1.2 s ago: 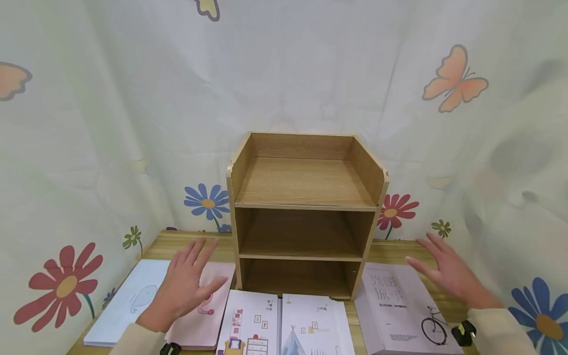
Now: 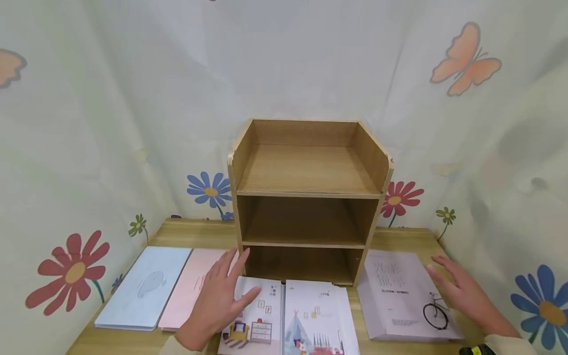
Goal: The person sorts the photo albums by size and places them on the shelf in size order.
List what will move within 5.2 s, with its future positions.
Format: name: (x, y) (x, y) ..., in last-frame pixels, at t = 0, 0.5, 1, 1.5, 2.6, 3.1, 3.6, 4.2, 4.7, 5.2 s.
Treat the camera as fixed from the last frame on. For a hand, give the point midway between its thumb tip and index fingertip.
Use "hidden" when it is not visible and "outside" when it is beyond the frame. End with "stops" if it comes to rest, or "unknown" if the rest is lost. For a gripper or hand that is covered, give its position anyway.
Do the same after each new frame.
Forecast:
left hand: (250, 266) (265, 279) (291, 289) (312, 297) (350, 315) (359, 315) (369, 319) stops
right hand: (421, 260) (434, 268) (438, 274) (444, 277) (444, 286) (443, 290) (439, 300) (442, 312) (436, 319) (431, 321)

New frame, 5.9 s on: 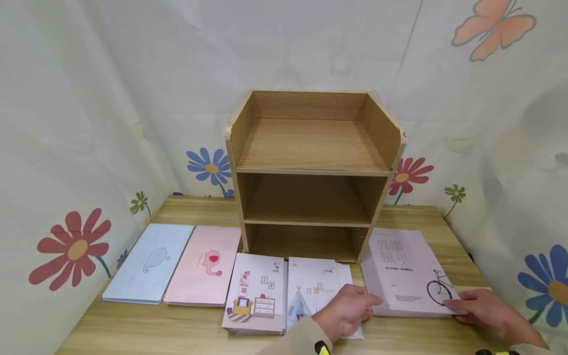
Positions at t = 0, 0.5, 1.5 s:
left hand: (372, 295) (380, 301) (384, 294)
right hand: (433, 301) (437, 297) (445, 294)

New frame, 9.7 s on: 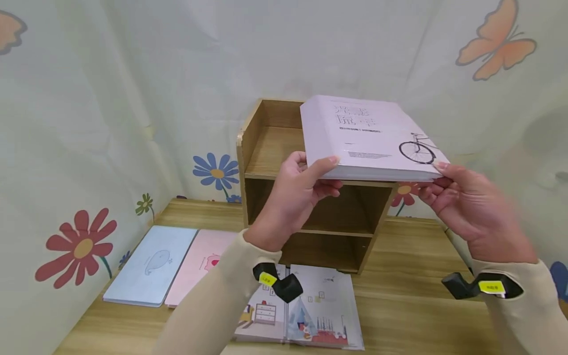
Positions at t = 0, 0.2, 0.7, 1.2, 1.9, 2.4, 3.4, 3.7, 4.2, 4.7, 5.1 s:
stack of large lilac albums with bicycle cover: (367, 136) (356, 137) (339, 145) (331, 152) (325, 160) (322, 160) (321, 157) (320, 154) stops
left hand: (323, 159) (311, 159) (292, 167) (284, 172) (278, 176) (277, 177) (275, 178) (275, 180) (274, 179) (275, 180) (277, 185)

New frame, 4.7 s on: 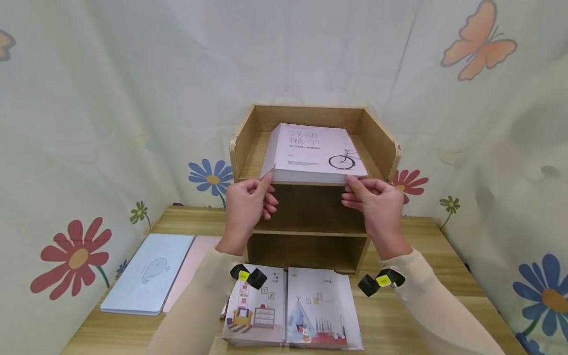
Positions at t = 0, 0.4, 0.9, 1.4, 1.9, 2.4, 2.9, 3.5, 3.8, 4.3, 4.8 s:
left hand: (269, 183) (271, 188) (275, 211) (279, 238) (281, 263) (282, 290) (283, 310) (283, 322) stops
right hand: (342, 178) (343, 184) (343, 195) (342, 211) (339, 229) (336, 255) (339, 276) (345, 300) (346, 304) (345, 301) (335, 298)

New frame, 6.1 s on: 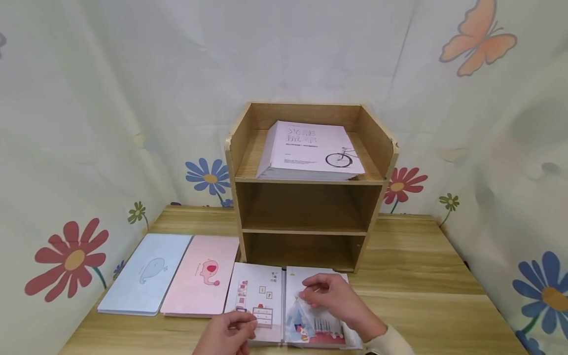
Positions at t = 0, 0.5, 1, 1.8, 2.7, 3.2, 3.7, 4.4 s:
left hand: (254, 318) (239, 312) (205, 303) (183, 303) (178, 312) (179, 317) (179, 317) (188, 311)
right hand: (295, 287) (275, 282) (261, 280) (237, 280) (203, 267) (188, 256) (199, 243) (208, 241)

